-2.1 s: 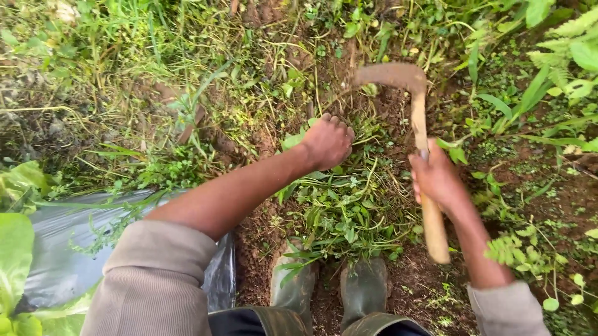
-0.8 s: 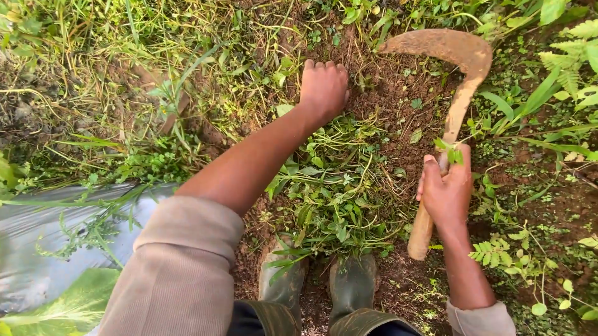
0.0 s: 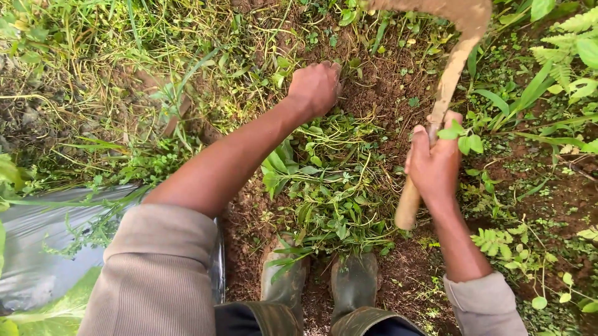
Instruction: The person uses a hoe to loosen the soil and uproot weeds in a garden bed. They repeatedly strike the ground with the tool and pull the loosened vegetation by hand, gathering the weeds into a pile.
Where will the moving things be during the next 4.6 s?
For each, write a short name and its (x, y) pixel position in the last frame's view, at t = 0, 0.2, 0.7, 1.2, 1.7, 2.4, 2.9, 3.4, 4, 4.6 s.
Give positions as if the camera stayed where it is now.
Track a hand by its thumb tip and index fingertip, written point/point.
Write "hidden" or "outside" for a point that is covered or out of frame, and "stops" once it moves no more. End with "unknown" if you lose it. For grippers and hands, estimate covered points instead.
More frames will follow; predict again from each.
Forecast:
curved sickle with wooden handle: (446, 86) (426, 102) (432, 104) (416, 150) (436, 119) (392, 147) (399, 177) (395, 100) (415, 176) (415, 173)
left hand: (336, 80)/(334, 76) (344, 108)/(336, 106) (335, 131)/(325, 115) (328, 102)/(333, 99) (316, 79)/(321, 76) (310, 95)/(310, 99) (307, 162)/(328, 152) (309, 165)/(317, 148) (319, 172)/(322, 159) (329, 171)/(325, 149)
right hand: (420, 130)/(429, 124) (417, 145)/(419, 133) (418, 148)/(420, 130) (410, 179)/(413, 176) (421, 155)/(423, 149) (393, 168)/(393, 164) (405, 212)/(407, 209) (387, 133)/(388, 131) (427, 218)/(433, 208) (420, 200)/(421, 196)

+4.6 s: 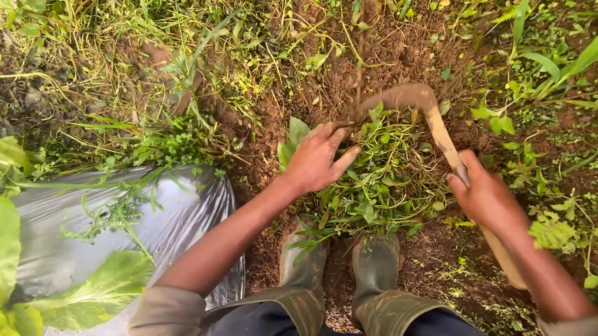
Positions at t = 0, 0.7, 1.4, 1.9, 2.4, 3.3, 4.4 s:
curved sickle with wooden handle: (448, 151) (501, 119) (453, 129) (426, 125) (443, 127) (437, 146) (437, 166)
left hand: (358, 150)/(350, 127) (337, 107)/(343, 95) (318, 82)/(326, 84) (326, 96)/(326, 83) (335, 136)/(339, 123) (331, 100)/(334, 107) (336, 141)/(340, 125)
right hand: (454, 180)/(455, 176) (481, 160)/(492, 152) (448, 160)/(449, 152) (425, 159)/(426, 142) (438, 155)/(439, 155) (432, 175)/(431, 164) (444, 195)/(439, 183)

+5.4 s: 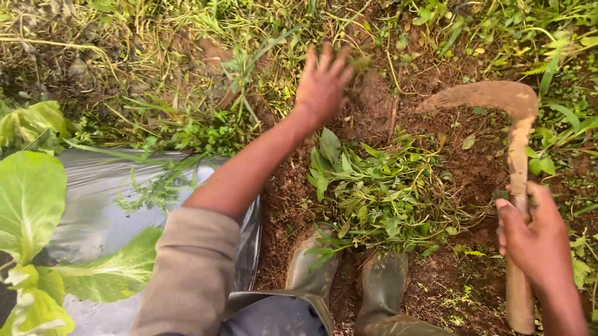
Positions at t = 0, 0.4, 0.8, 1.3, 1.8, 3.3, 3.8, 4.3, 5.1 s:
curved sickle with wooden handle: (518, 168) (524, 104) (460, 45) (419, 57) (397, 101) (396, 116) (405, 106) (413, 121) (421, 64)
left hand: (354, 103)/(357, 63) (308, 77)/(282, 70) (288, 78)/(288, 73) (293, 78)/(284, 71) (303, 101)/(284, 78) (302, 77)/(279, 68) (314, 106)/(311, 99) (309, 124)/(309, 110) (320, 136)/(314, 114)
right hand: (504, 202)/(508, 193) (515, 138)/(518, 135) (455, 84)/(456, 75) (416, 101)/(415, 90) (408, 125)/(403, 120) (410, 154)/(410, 141) (421, 136)/(412, 122) (423, 150)/(424, 144) (412, 111)/(415, 108)

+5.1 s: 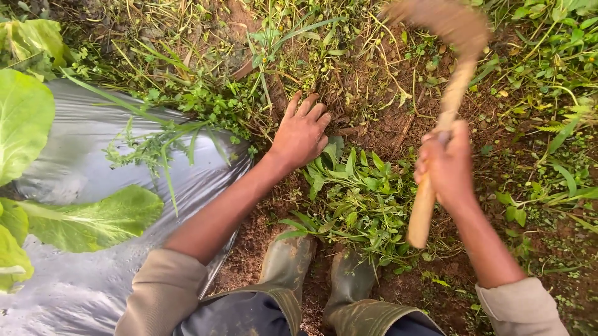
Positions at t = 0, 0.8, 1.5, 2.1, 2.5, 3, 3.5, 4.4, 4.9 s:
curved sickle with wooden handle: (453, 98) (414, 152) (459, 131) (435, 176) (503, 136) (490, 142) (477, 147) (469, 142) (475, 121)
left hand: (330, 138)/(330, 114) (325, 141)/(316, 120) (351, 176)/(343, 161) (369, 191)/(364, 156) (373, 187)/(355, 163) (360, 119)/(376, 117) (357, 125)/(369, 123) (348, 88)/(355, 75) (333, 89)/(331, 75)
right hand: (431, 141)/(434, 139) (424, 188)/(425, 182) (451, 166)/(456, 163) (452, 208)/(448, 194) (481, 178)/(488, 173) (469, 178)/(474, 172) (461, 178)/(465, 172) (456, 174)/(459, 171) (447, 161)/(450, 155)

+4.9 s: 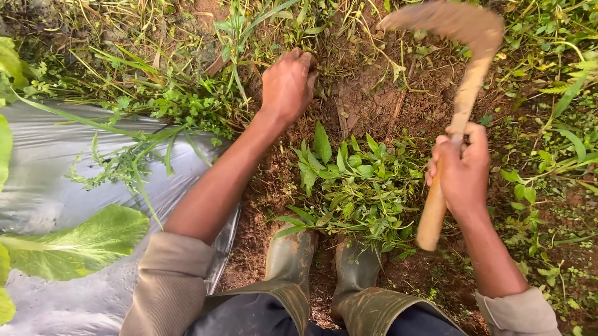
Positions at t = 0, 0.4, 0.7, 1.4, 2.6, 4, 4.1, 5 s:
curved sickle with wooden handle: (466, 95) (447, 107) (423, 110) (453, 114) (477, 105) (432, 117) (440, 107) (484, 81)
left hand: (312, 76)/(309, 60) (303, 70)/(304, 52) (305, 67)/(304, 45) (338, 86)/(337, 74) (304, 73)/(319, 82) (302, 113)/(311, 120) (301, 117)/(311, 122) (306, 126)/(308, 114)
right hand: (440, 142)/(442, 136) (431, 147)/(435, 143) (417, 144)/(419, 142) (437, 150)/(444, 145) (454, 144)/(459, 141) (432, 147)/(434, 144) (438, 139)/(441, 136) (475, 124)/(487, 123)

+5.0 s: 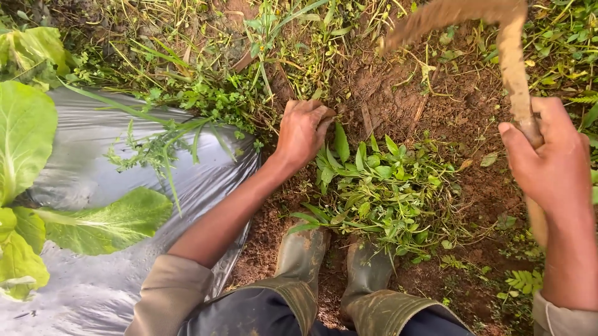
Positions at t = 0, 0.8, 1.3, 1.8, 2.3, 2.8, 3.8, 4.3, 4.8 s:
curved sickle with wooden handle: (517, 84) (422, 99) (451, 131) (435, 104) (464, 104) (462, 103) (427, 122) (426, 122) (471, 85)
left hand: (329, 124)/(331, 111) (341, 150)/(341, 135) (363, 173)/(358, 144) (360, 176)/(348, 157) (361, 179)/(353, 153) (326, 130)/(341, 127) (340, 125)/(338, 120) (339, 131)/(339, 122) (336, 135)/(339, 124)
right hand: (505, 127)/(517, 127) (428, 132)/(430, 131) (474, 163)/(478, 153) (443, 136)/(443, 133) (483, 142)/(481, 137) (462, 139)/(466, 132) (440, 154)/(443, 153) (439, 163)/(441, 156) (461, 130)/(468, 126)

